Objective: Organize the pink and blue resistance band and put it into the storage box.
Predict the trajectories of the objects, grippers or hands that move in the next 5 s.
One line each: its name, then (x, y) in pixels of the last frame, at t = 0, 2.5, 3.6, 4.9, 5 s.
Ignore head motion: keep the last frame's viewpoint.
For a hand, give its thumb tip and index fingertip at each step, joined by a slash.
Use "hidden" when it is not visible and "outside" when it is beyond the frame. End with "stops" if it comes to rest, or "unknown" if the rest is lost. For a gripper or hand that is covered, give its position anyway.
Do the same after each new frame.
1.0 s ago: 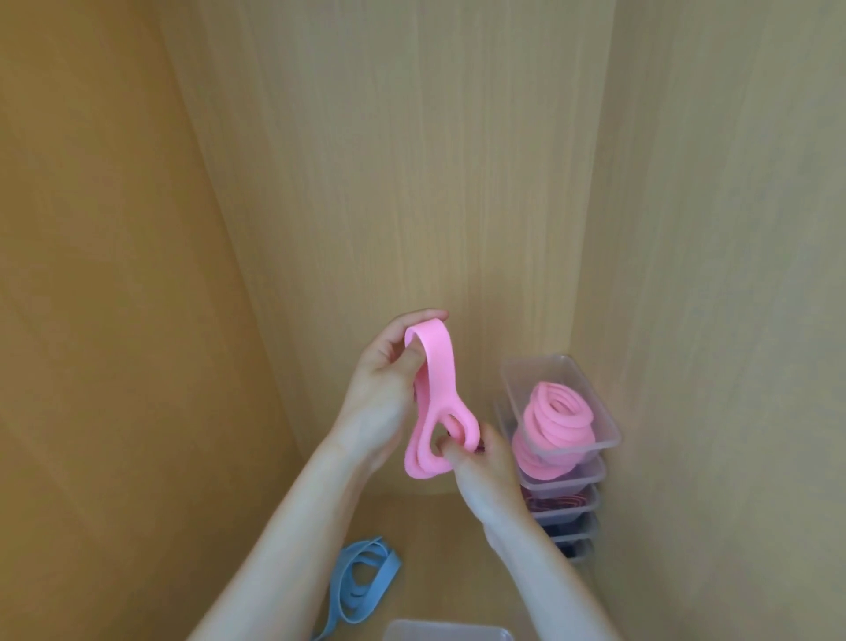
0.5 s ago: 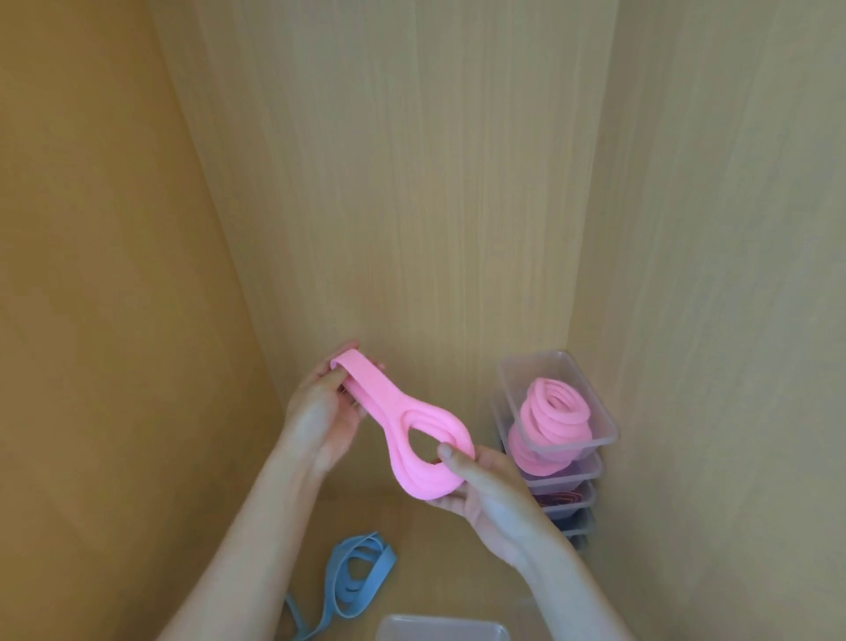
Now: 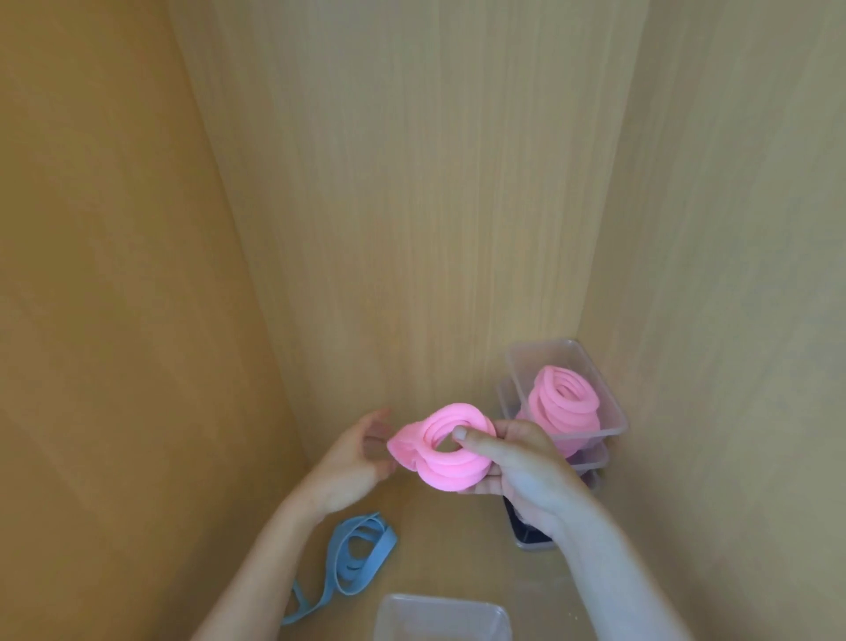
pink resistance band: (443, 447) (416, 456) (423, 495) outside outside
left hand: (396, 467)/(395, 418) (409, 484)/(418, 459) (424, 487)/(425, 477) outside/(440, 629) outside/(435, 637)
right hand: (454, 432)/(446, 434) (436, 452)/(430, 462) (442, 495)/(447, 500) outside/(472, 620) outside/(469, 636)

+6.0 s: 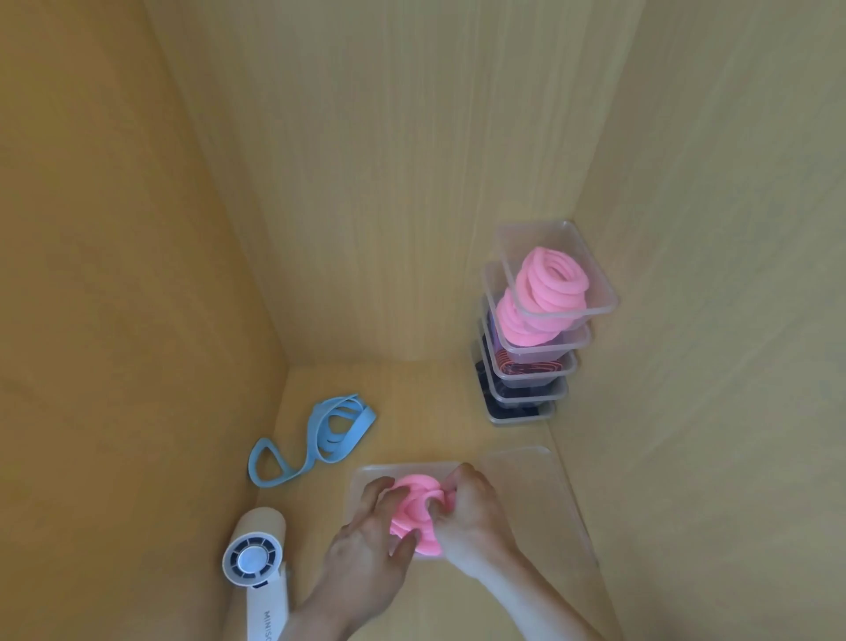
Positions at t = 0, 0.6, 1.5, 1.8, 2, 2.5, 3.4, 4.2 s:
pink resistance band: (419, 511) (411, 515) (414, 511) (432, 509) (442, 507) (444, 511) (431, 522) (431, 522)
clear plastic box: (410, 506) (410, 506) (408, 497) (409, 497) (413, 501) (411, 507) (416, 523) (416, 523)
clear plastic lid: (534, 509) (534, 509) (534, 509) (534, 509) (534, 509) (536, 504) (481, 490) (407, 472)
left hand: (416, 525)/(411, 480) (422, 523)/(415, 491) (433, 523)/(421, 492) (432, 509)/(425, 477) (462, 515)/(439, 461) (473, 542)/(442, 484) (446, 490)/(468, 452) (338, 455)/(329, 434)
right hand: (437, 493)/(443, 490) (413, 538)/(423, 483) (428, 503)/(419, 508) (475, 505)/(464, 498) (511, 514)/(509, 508) (482, 580)/(504, 564) (493, 539)/(503, 542) (472, 443)/(476, 439)

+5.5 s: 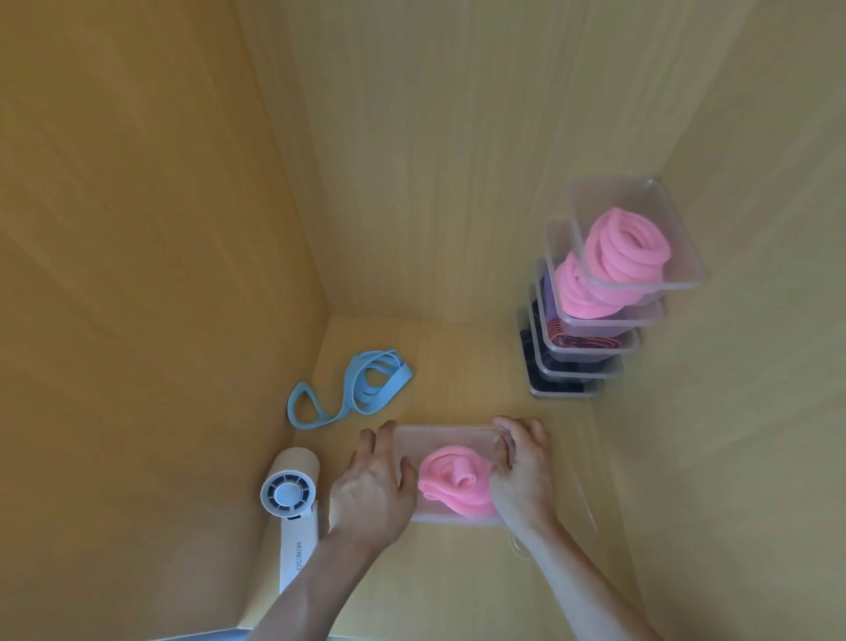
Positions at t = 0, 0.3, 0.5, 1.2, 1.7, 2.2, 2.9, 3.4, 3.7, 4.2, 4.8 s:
pink resistance band: (456, 480) (456, 480) (456, 480) (456, 480) (456, 480) (456, 480) (466, 477) (467, 466) (479, 448) (482, 424) (495, 385)
clear plastic box: (447, 477) (452, 480) (458, 481) (457, 478) (457, 476) (455, 477) (457, 465) (462, 454) (475, 437) (474, 407) (487, 364)
clear plastic lid: (447, 470) (454, 473) (463, 474) (461, 468) (461, 469) (459, 471) (465, 447) (471, 437) (483, 420) (478, 396) (491, 355)
left hand: (403, 456)/(391, 418) (420, 463)/(417, 419) (448, 463)/(440, 415) (462, 464)/(447, 415) (457, 463)/(449, 418) (424, 452)/(421, 416) (398, 399)/(440, 416) (401, 403)/(435, 412) (396, 402)/(438, 414) (416, 379)/(421, 367) (433, 339)/(458, 321)
right hand: (502, 443)/(490, 424) (511, 459)/(493, 430) (512, 469)/(491, 433) (475, 467)/(480, 434) (474, 466)/(479, 432) (448, 527)/(461, 430) (449, 472)/(472, 425) (453, 462)/(481, 415) (465, 448)/(494, 399) (454, 442)/(497, 379) (521, 391)/(531, 345)

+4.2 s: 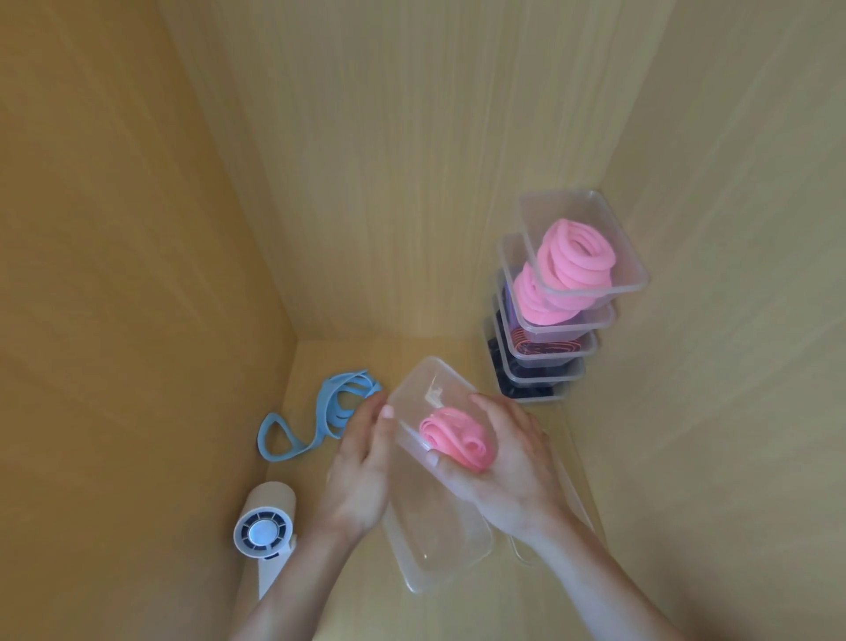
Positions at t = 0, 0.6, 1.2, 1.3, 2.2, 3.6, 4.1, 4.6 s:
pink resistance band: (456, 439) (465, 400) (575, 308) (577, 302) (612, 227) (587, 231) stops
blue resistance bands: (326, 412) (326, 412) (326, 412) (326, 412) (326, 412) (326, 412) (326, 412) (349, 402)
clear plastic box: (446, 423) (454, 380) (562, 281) (565, 277) (621, 207) (598, 214) stops
clear plastic lid: (447, 412) (454, 371) (560, 273) (564, 269) (620, 197) (604, 202) stops
left hand: (386, 401)/(391, 387) (400, 360)/(423, 340) (488, 243)/(498, 230) (484, 234)/(505, 226) (549, 287)/(528, 238) (544, 316)/(539, 253) (413, 363)/(426, 340) (347, 406)/(346, 378)
right hand: (428, 461)/(467, 393) (487, 404)/(495, 358) (554, 364)/(614, 293) (560, 364)/(613, 292) (576, 262)/(627, 208) (586, 322)/(656, 266) (483, 378)/(464, 373) (397, 420)/(388, 413)

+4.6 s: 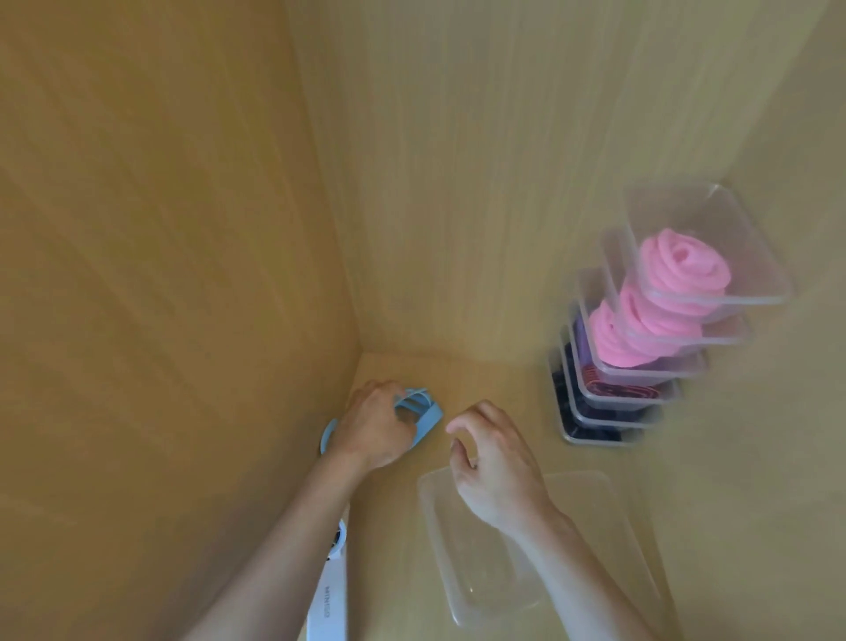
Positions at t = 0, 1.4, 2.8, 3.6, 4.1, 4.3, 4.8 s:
blue resistance bands: (407, 416) (414, 413) (479, 333) (484, 305) (474, 311) (476, 307) (475, 333)
left hand: (406, 421)/(407, 393) (408, 397)/(412, 379) (421, 294)/(432, 269) (456, 299)/(478, 316) (435, 288)/(446, 258) (435, 279)/(442, 246) (448, 244)/(454, 194)
right hand: (456, 442)/(447, 434) (461, 446)/(451, 435) (515, 305)/(518, 291) (512, 257)/(518, 251) (498, 342)/(497, 327) (510, 352)/(511, 344) (488, 410)/(487, 410)

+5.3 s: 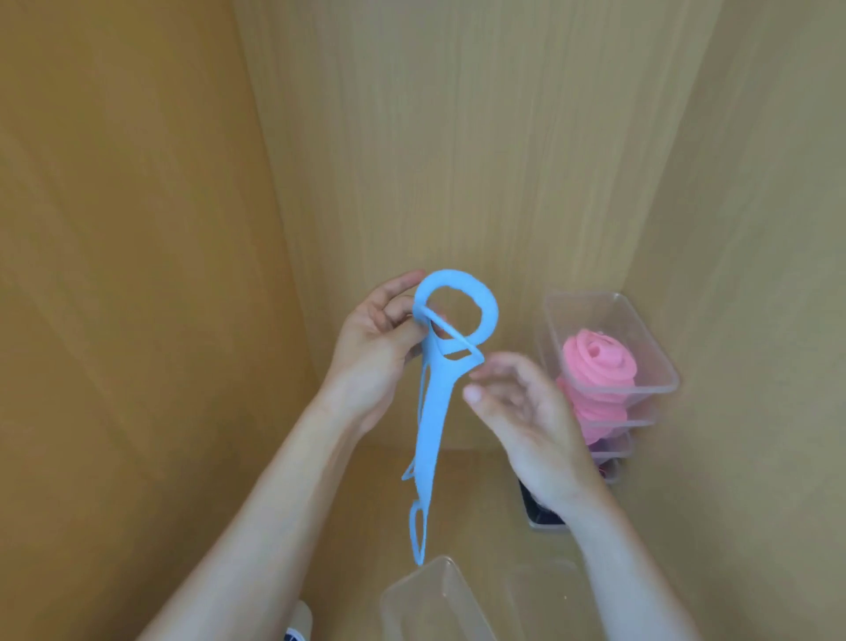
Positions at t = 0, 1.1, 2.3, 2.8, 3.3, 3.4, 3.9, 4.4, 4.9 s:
blue resistance bands: (435, 397) (451, 376) (439, 379) (439, 349) (467, 341) (461, 353) (443, 404) (447, 427) (453, 421)
left hand: (436, 328)/(434, 282) (447, 313)/(456, 307) (428, 269)/(440, 288) (427, 255)/(444, 262) (464, 379)/(478, 385) (463, 370)/(474, 378) (460, 343)/(476, 360) (462, 368)/(466, 402) (451, 368)/(458, 343)
right hand: (462, 391)/(468, 372) (487, 305)/(490, 301) (469, 276)/(473, 273) (465, 238)/(459, 246) (523, 222)/(520, 234) (527, 249)/(527, 261) (477, 416)/(480, 445) (467, 417)/(453, 420) (492, 419)/(478, 422)

